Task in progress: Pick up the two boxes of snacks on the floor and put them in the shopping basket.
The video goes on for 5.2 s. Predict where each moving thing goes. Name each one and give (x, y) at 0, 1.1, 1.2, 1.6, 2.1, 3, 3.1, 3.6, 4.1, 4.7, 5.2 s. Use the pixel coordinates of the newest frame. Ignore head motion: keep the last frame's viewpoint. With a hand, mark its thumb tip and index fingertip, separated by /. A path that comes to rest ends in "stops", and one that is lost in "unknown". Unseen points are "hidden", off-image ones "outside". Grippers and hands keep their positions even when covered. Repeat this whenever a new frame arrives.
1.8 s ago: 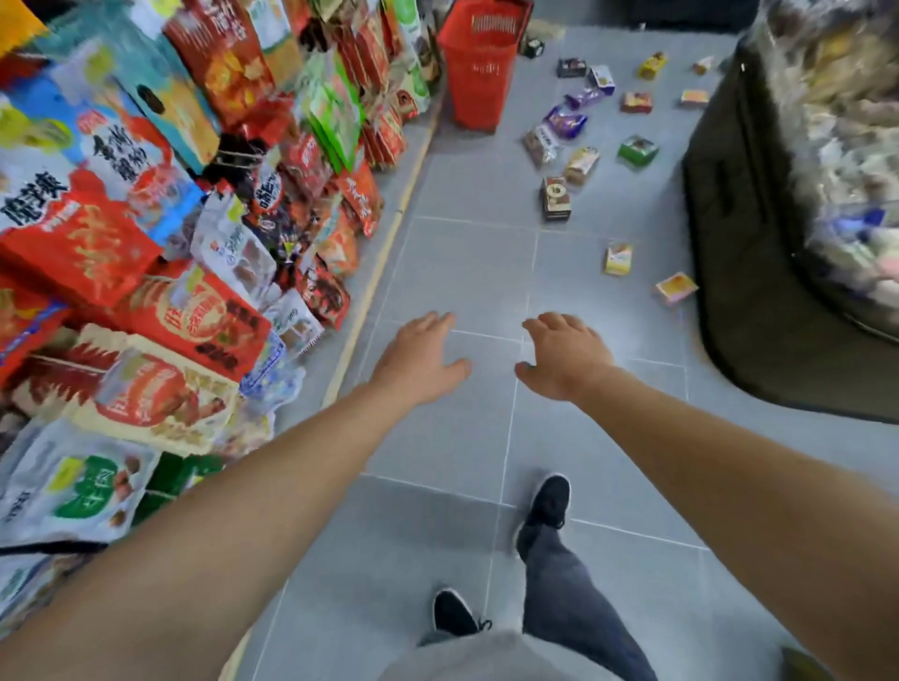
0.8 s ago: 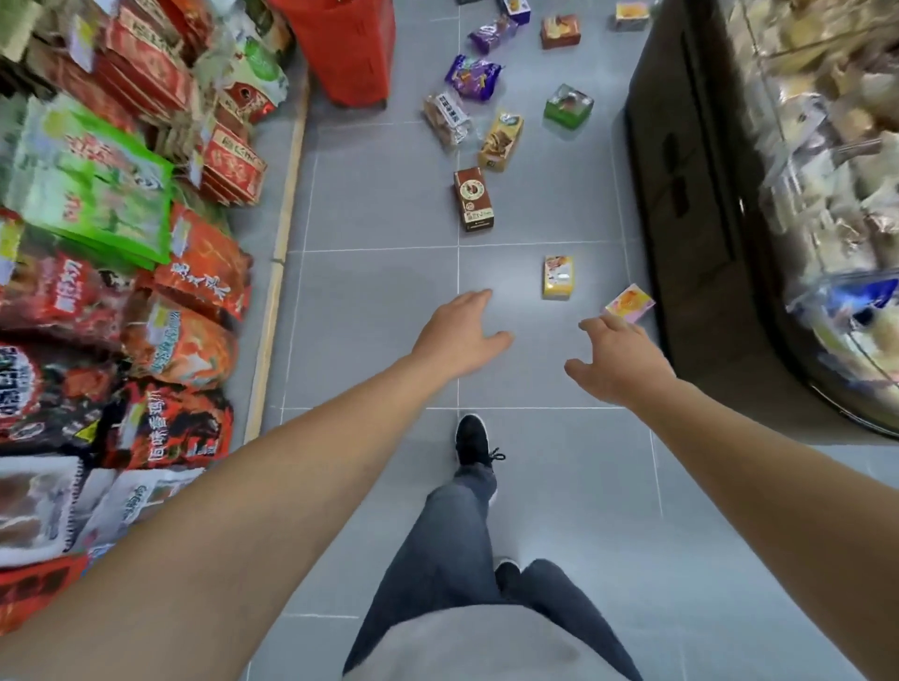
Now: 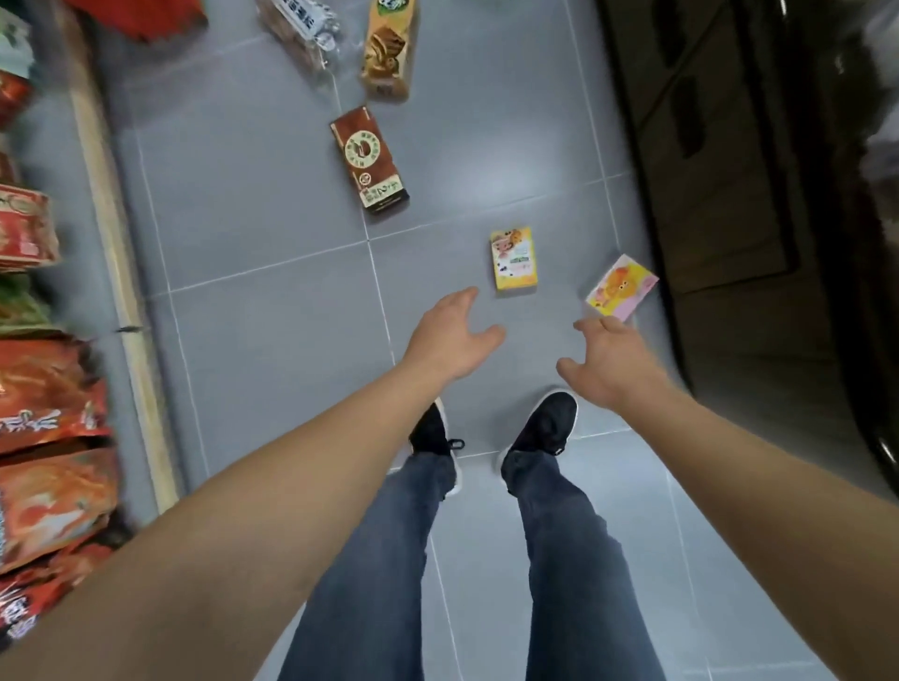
small yellow and white cookie box: (514, 258) (515, 255) (518, 257) (535, 268) (454, 230) outside outside outside outside outside outside
small pink and yellow snack box: (622, 288) (613, 277) (606, 273) (589, 273) (538, 248) outside outside outside outside outside outside
left hand: (500, 326)/(471, 285) (520, 272)/(496, 262) (522, 275)/(498, 262) (532, 287)/(515, 268) (451, 242)/(435, 236) outside outside outside outside outside outside
right hand: (563, 358)/(582, 322) (590, 289)/(628, 295) (584, 287)/(624, 287) (577, 294)/(611, 283) (536, 258)/(562, 255) outside outside outside outside outside outside

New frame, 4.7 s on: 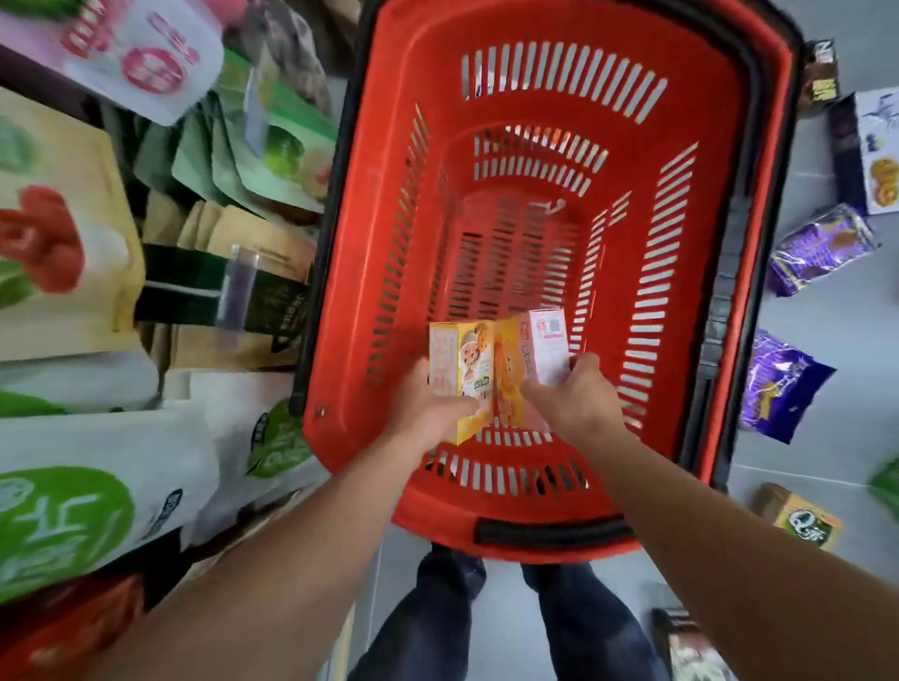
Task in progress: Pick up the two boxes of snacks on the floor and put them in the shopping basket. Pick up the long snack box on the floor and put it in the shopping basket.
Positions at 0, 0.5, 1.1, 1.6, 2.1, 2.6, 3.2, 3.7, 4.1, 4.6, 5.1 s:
small yellow and white cookie box: (462, 374) (490, 362) (498, 372) (502, 358) stops
long brown chocolate cake box: (694, 650) (694, 650) (694, 650) (694, 650) (694, 650) (694, 650) (694, 650) (683, 671) (681, 673) outside outside
left hand: (478, 405)/(455, 370) (477, 384)/(486, 361) (496, 354)/(496, 360) (487, 337)/(494, 352) (589, 490)/(599, 499) outside outside (714, 671)/(705, 625) (692, 660)/(691, 634) outside outside
right hand: (522, 367)/(567, 363) (513, 365)/(521, 353) (519, 367)/(521, 366) (520, 360)/(529, 361) (704, 553)/(690, 515) outside outside outside outside outside outside

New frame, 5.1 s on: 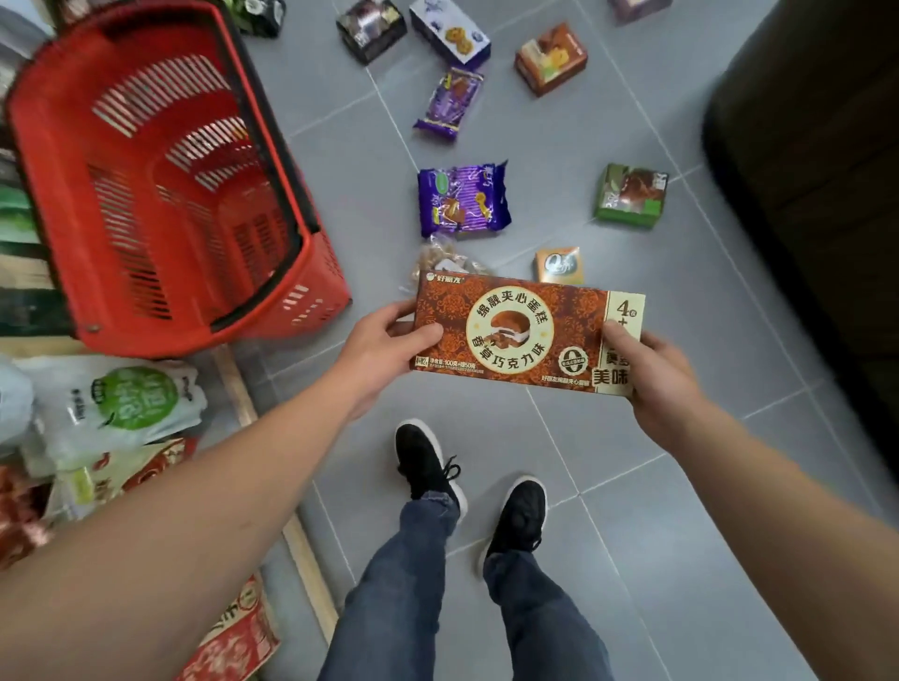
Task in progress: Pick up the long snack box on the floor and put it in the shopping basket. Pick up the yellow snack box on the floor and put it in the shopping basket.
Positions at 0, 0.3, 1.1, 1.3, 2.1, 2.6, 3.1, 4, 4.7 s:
long brown chocolate cake box: (525, 333) (327, 273) (83, 183) (110, 186) (210, 270) (236, 291) (227, 292) (239, 293) (239, 293)
left hand: (439, 335)/(430, 311) (222, 310)/(213, 283) (37, 235)/(43, 227) (90, 224)/(82, 227) (190, 266)/(198, 269) (209, 269)/(214, 282) (204, 276)/(207, 278) (146, 216)/(153, 219) (470, 220)/(466, 219)
right hand: (600, 328)/(597, 331) (394, 230)/(409, 237) (98, 106)/(96, 87) (111, 132)/(151, 120) (210, 264)/(219, 263) (241, 291)/(250, 286) (228, 283)/(242, 280) (172, 208)/(190, 201) (539, 272)/(546, 263)

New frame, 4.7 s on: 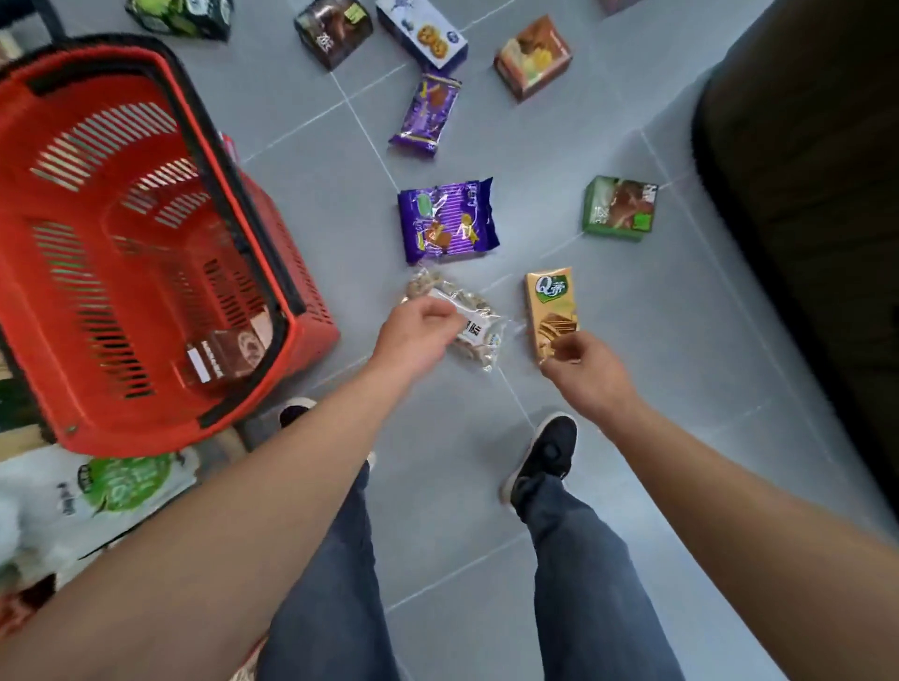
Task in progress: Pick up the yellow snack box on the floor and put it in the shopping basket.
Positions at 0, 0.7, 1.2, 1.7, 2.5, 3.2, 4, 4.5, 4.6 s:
yellow-orange Q chocolate cake box: (552, 315) (552, 315) (555, 310) (573, 310) (499, 312) (6, 403) (4, 358) (103, 365) (119, 372)
left hand: (469, 319)/(464, 315) (554, 343)/(539, 337) (544, 348)/(546, 341) (544, 339)/(543, 321) (468, 371)/(456, 348) outside outside/(4, 335) (93, 356)/(107, 354) (108, 363)/(119, 358)
right hand: (542, 365)/(548, 347) (583, 359)/(592, 352) (569, 343)/(575, 338) (589, 324)/(593, 333) (538, 251)/(550, 243) (24, 349)/(94, 288) (26, 373)/(36, 349) (114, 374)/(135, 364) (141, 380)/(155, 369)

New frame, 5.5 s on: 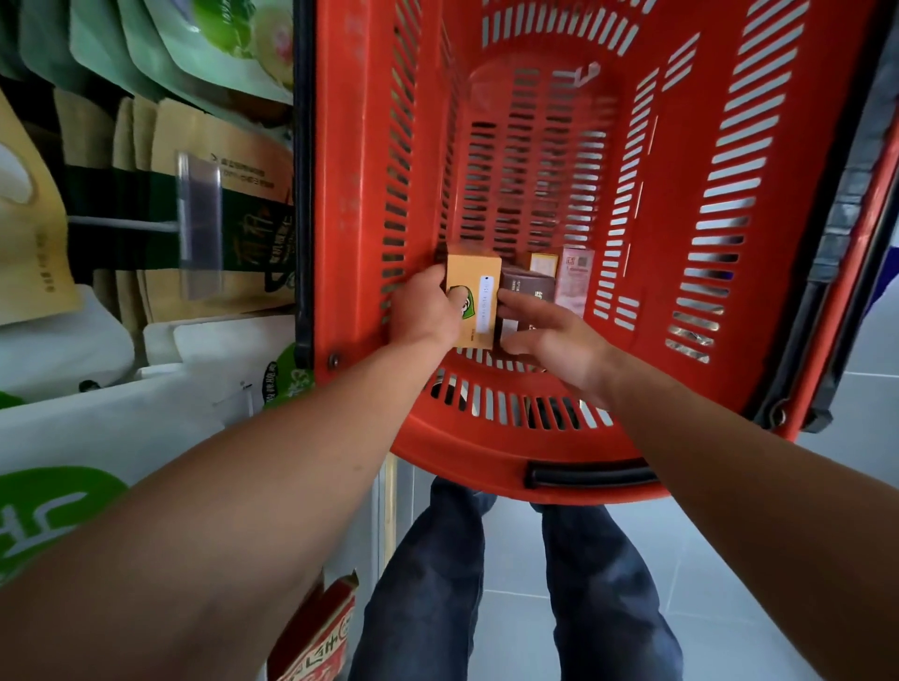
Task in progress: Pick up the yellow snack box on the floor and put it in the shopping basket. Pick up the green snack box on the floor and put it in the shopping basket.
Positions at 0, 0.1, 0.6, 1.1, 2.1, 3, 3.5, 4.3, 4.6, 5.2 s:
long brown chocolate cake box: (524, 298) (524, 315) (530, 315) (544, 326) (539, 332) (537, 341) stops
yellow-orange Q chocolate cake box: (473, 299) (476, 300) (471, 317) (490, 319) (499, 323) (488, 314) stops
left hand: (458, 284)/(460, 274) (460, 285)/(462, 277) (451, 310)/(458, 306) (477, 305)/(476, 309) (486, 320)/(500, 263) outside outside outside outside outside
right hand: (502, 345)/(494, 299) (533, 316)/(541, 293) (529, 311)/(541, 292) (537, 325)/(556, 318) (558, 326)/(561, 273) outside outside outside outside outside

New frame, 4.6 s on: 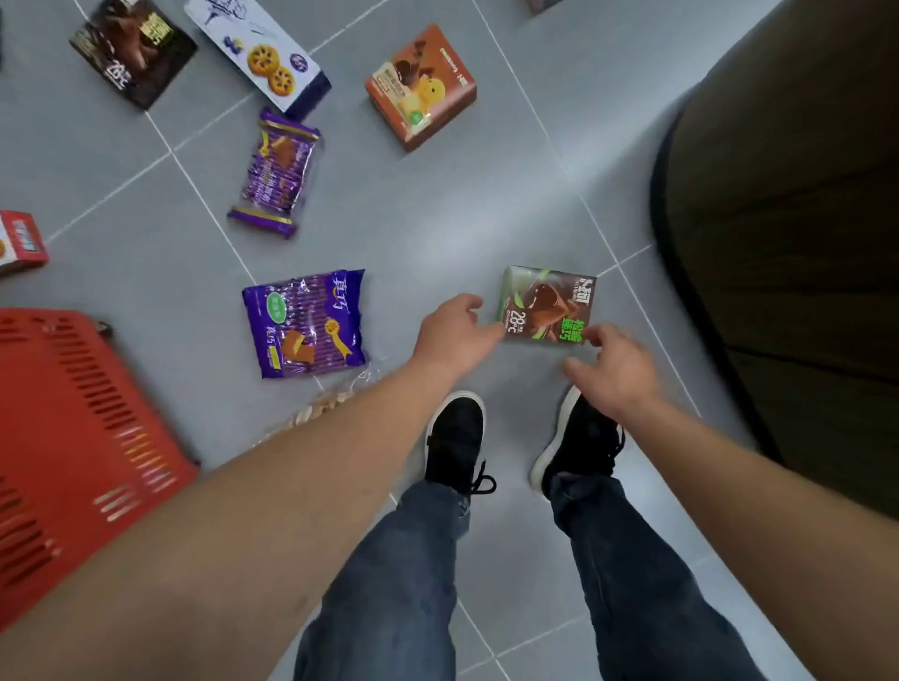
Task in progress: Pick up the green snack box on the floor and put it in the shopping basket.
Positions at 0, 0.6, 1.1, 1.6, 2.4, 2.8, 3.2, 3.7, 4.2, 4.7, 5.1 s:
green and brown chocolate box: (546, 306) (550, 302) (522, 285) (393, 250) outside outside outside outside (5, 544) outside outside
left hand: (500, 326)/(481, 301) (531, 314)/(517, 305) (478, 296)/(459, 296) (336, 298)/(333, 279) outside outside outside outside (14, 582)/(24, 555) outside/(29, 558) outside
right hand: (565, 361)/(585, 338) (558, 318)/(572, 302) (557, 285)/(572, 265) (455, 248)/(453, 211) outside outside outside outside (3, 506)/(25, 481) outside outside

